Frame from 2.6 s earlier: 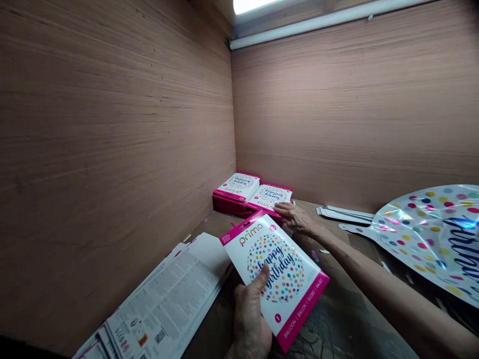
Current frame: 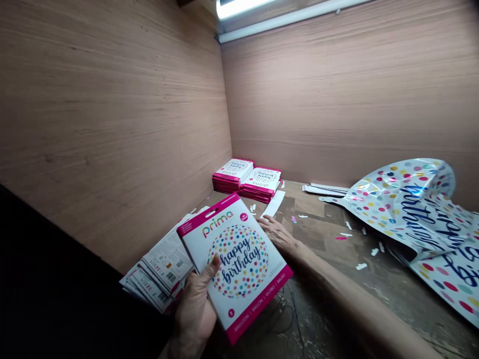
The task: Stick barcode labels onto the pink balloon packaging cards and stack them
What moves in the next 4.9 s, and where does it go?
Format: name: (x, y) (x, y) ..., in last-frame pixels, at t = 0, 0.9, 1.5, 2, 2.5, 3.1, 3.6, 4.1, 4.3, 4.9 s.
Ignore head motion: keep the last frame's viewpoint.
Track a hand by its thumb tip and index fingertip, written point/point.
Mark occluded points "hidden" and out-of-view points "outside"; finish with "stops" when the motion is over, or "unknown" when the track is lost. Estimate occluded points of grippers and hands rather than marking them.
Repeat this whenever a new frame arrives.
bundle of pink balloon packs: (236, 265) (308, 316) (305, 358) outside (337, 341) (344, 344) outside outside outside outside
white paper strip: (274, 205) (309, 306) (314, 335) (342, 324) (352, 332) (359, 358) outside (398, 356) (389, 355) (377, 337)
left hand: (222, 254)/(219, 244) (298, 299)/(298, 283) (276, 329)/(283, 302) (313, 329)/(312, 300) (314, 316)/(309, 287) (346, 332)/(344, 308) (362, 351)/outside (352, 321)/(348, 336) (352, 346)/(362, 351) (349, 334)/(349, 325)
right hand: (256, 236)/(254, 235) (318, 289)/(325, 298) (325, 287)/(317, 289) outside (383, 300)/(356, 313) outside/(345, 334) outside outside outside outside

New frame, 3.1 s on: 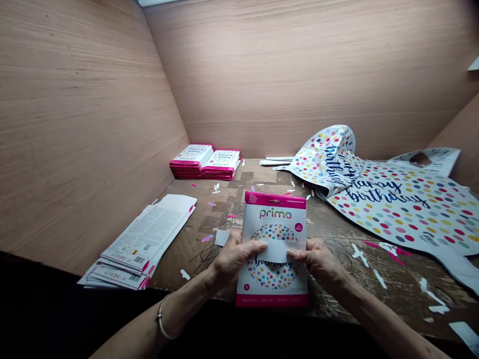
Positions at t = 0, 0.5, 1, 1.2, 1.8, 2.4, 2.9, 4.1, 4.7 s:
bundle of pink balloon packs: (273, 251) (318, 242) (312, 260) (307, 262) (306, 261) (307, 263) (307, 262) (306, 259) (305, 251)
white paper strip: (275, 251) (321, 234) (306, 249) (305, 253) (298, 247) (300, 251) (300, 251) (304, 251) (311, 249)
left hand: (270, 241)/(274, 232) (279, 248)/(307, 248) (284, 241)/(281, 250) (286, 257)/(292, 257) (284, 251)/(286, 247) (297, 264)/(288, 246) (296, 284)/(293, 247) (304, 297)/(303, 256) (297, 283)/(310, 255)
right hand: (288, 253)/(277, 248) (336, 238)/(328, 237) (322, 257)/(323, 268) (315, 259)/(337, 278) (317, 274)/(307, 259) (316, 274)/(307, 263) (318, 275)/(309, 265) (315, 275)/(304, 258) outside

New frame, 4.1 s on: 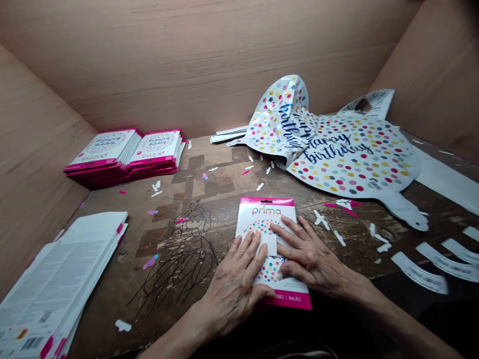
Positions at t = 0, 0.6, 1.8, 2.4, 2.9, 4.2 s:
bundle of pink balloon packs: (271, 251) (269, 242) stops
white paper strip: (268, 242) (274, 237) (275, 236) (276, 235) stops
left hand: (273, 297)/(268, 248) (266, 280)/(274, 246) stops
right hand: (281, 268)/(268, 251) (440, 313)/(417, 305) (410, 260)/(398, 249) (450, 244)/(439, 247) (476, 319)/(464, 305) (412, 302)/(407, 293)

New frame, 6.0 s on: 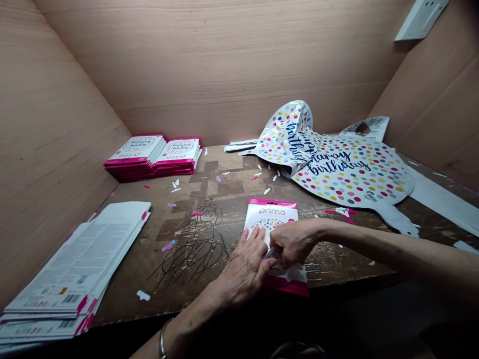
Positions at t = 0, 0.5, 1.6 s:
white barcode label: (274, 259) (281, 262) (282, 240)
left hand: (274, 262)/(273, 245) (267, 255)/(272, 252) (288, 300)/(267, 228)
right hand: (288, 267)/(294, 265) (286, 252)/(287, 244) (278, 234)/(291, 239)

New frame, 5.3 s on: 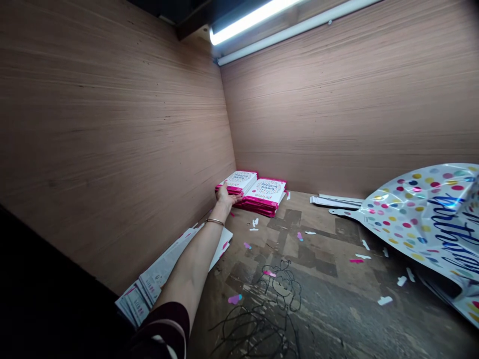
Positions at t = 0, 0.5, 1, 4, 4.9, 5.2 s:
bundle of pink balloon packs: (238, 182) (237, 175) (425, 335) hidden (433, 338) (437, 320)
single pink balloon pack: (266, 189) (266, 189) (266, 189) (268, 186) (269, 186) (319, 181)
left hand: (228, 183)/(232, 185) (232, 170)/(232, 173) (313, 285)/(320, 302) (271, 197)/(267, 193) (268, 196)/(265, 192) (266, 190)/(280, 183)

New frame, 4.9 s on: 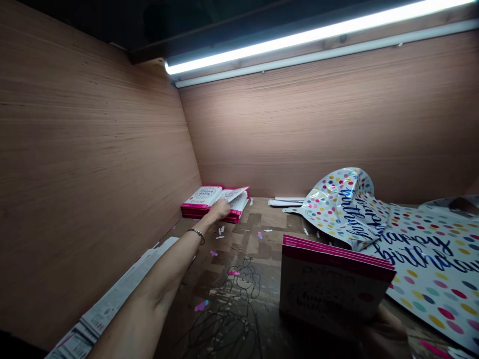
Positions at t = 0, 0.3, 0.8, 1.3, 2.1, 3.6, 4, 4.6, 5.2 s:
bundle of pink balloon packs: (334, 284) (338, 273) (331, 312) (343, 335) (343, 338) hidden hidden (274, 287) (273, 285)
single pink balloon pack: (233, 196) (262, 188) (328, 335) (349, 358) (344, 358) hidden hidden (271, 285) (272, 285)
white paper strip: hidden hidden hidden hidden hidden (283, 199) (266, 187) (274, 274) (279, 266)
left hand: (233, 206)/(230, 203) (224, 200)/(235, 193) (279, 273)/(308, 288) outside/(313, 327) outside/(310, 314) unknown
right hand: (336, 314)/(340, 292) (349, 287)/(347, 271) (351, 322)/(344, 292) outside/(351, 349) outside/(342, 342) (285, 199)/(287, 197) (273, 188)/(274, 189) (277, 267)/(284, 271) (296, 245)/(297, 250)

